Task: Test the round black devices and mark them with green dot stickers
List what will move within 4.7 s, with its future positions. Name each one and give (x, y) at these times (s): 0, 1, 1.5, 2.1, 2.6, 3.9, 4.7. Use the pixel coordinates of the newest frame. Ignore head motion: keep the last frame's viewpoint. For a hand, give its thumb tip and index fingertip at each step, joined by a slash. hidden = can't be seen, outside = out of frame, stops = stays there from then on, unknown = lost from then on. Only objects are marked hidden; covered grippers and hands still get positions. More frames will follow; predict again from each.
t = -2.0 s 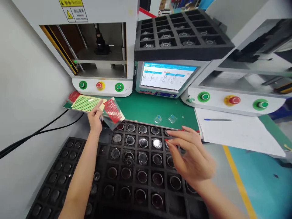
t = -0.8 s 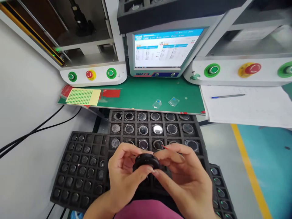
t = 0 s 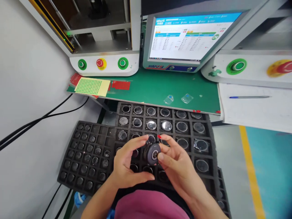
round black device: (152, 154) (157, 170) (154, 165) (159, 161) (158, 166) (147, 89) (146, 92)
round black device: (137, 143) (137, 143) (137, 143) (137, 143) (137, 143) (137, 143) (115, 131)
small red sticker: (160, 137) (161, 175) (157, 169) (160, 159) (159, 164) hidden hidden
left hand: (154, 182)/(144, 142) (160, 187)/(159, 153) (156, 183)/(154, 148) (159, 166)/(168, 160) (159, 168)/(164, 167) (147, 88)/(145, 87) (118, 125)/(120, 123)
right hand: (157, 153)/(159, 139) (158, 172)/(163, 182) (161, 165)/(165, 163) (158, 160)/(155, 158) (165, 164)/(153, 159) (146, 145)/(146, 140) (119, 135)/(115, 126)

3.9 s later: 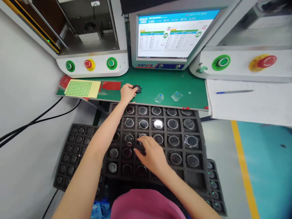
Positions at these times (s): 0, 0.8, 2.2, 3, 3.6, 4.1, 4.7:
round black device: (130, 144) (105, 133) (98, 88) (98, 88) (93, 98) (122, 147) (148, 168)
small red sticker: hidden hidden hidden hidden hidden (139, 129) (166, 143)
left hand: (137, 88)/(135, 87) (107, 127)/(111, 125) (101, 86)/(101, 87) (100, 87)/(101, 87) (95, 91)/(93, 89) (125, 152)/(119, 141) (163, 203)/(154, 149)
right hand: (137, 145)/(137, 140) (109, 138)/(105, 128) (111, 95)/(110, 96) (110, 94)/(110, 95) (106, 93)/(107, 97) (128, 150)/(137, 132) (164, 160)/(164, 149)

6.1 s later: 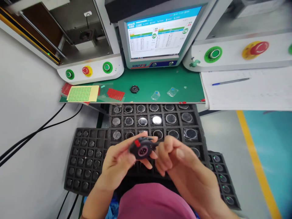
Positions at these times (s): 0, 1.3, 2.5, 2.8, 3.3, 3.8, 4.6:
round black device: (142, 148) (159, 160) (151, 90) (144, 83) (144, 86) stops
round black device: hidden hidden hidden hidden hidden (92, 150) (102, 149)
left hand: (141, 159)/(146, 135) (160, 162)/(169, 156) (134, 118)/(145, 123) (127, 128)/(130, 129) (106, 132)/(108, 132) (95, 149)/(93, 148) (96, 149)/(108, 141)
right hand: (175, 148)/(171, 157) (160, 148)/(152, 153) (144, 98)/(146, 84) (140, 86)/(141, 80) (140, 108)/(137, 101) (141, 136)/(140, 134) (116, 143)/(112, 140)

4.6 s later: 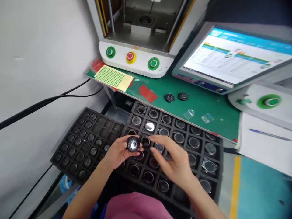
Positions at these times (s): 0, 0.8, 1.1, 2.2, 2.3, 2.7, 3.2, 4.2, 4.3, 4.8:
round black device: (133, 144) (129, 81) (130, 80) (141, 111) (152, 133) (185, 182) (206, 191) (209, 191) (210, 186) (197, 182)
left hand: (128, 142)/(137, 137) (130, 76)/(131, 81) (132, 76)/(132, 79) (144, 109)/(143, 103) (157, 135)/(150, 115) (185, 202)/(189, 162) (200, 206)/(213, 171) (199, 202)/(220, 172) (201, 202)/(218, 166) (196, 172)/(194, 181)
right hand: (153, 145)/(150, 140) (140, 89)/(137, 89) (141, 89)/(139, 91) (186, 112)/(184, 114) (180, 137)/(188, 127) (193, 181)/(179, 146) (223, 206)/(224, 214) (220, 201)/(219, 201) (233, 195)/(222, 194) (215, 180)/(204, 165)

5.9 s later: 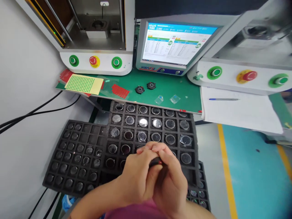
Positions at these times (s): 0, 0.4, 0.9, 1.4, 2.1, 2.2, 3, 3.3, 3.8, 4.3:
round black device: (155, 162) (148, 156) (147, 134) (173, 90) stops
round black device: hidden hidden hidden hidden (72, 138) (69, 135) (113, 140) (123, 138) (137, 152) (136, 152)
clear protective film: hidden hidden hidden hidden hidden hidden (117, 142) (169, 100) (188, 105) (188, 105)
small red sticker: (160, 163) (153, 144) (147, 131) hidden hidden hidden hidden hidden hidden hidden
left hand: (158, 164)/(163, 161) (149, 148)/(151, 158) (144, 133)/(141, 117) (111, 142)/(116, 141) (76, 134)/(73, 134) (72, 131)/(72, 131) (110, 140)/(119, 132) (123, 135)/(130, 135) (137, 151)/(137, 146) (106, 86)/(108, 86)
right hand: (163, 149)/(153, 152) (151, 157)/(150, 144) (148, 133)/(150, 129) (171, 86)/(173, 88) (159, 94)/(161, 92) (154, 96)/(157, 94) (114, 137)/(113, 140) (170, 99)/(175, 101) (183, 99)/(188, 98) (117, 88)/(116, 90)

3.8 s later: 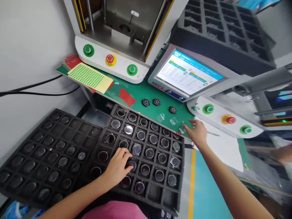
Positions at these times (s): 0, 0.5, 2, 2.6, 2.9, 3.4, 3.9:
round black device: (130, 164) (130, 165) (130, 165) (133, 165) (142, 167) (181, 195) (182, 192)
small red sticker: hidden hidden hidden hidden (166, 170) (177, 170) (189, 204)
left hand: (129, 163)/(132, 158) (114, 86)/(116, 87) (114, 87)/(115, 87) (133, 167)/(132, 163) (140, 168)/(146, 160) (188, 216)/(182, 170) (177, 214)/(183, 176)
right hand: (183, 122)/(187, 122) (126, 93)/(123, 94) (125, 87)/(124, 88) (165, 161)/(164, 164) (167, 168)/(166, 171) (184, 195)/(169, 169) (194, 208)/(188, 211)

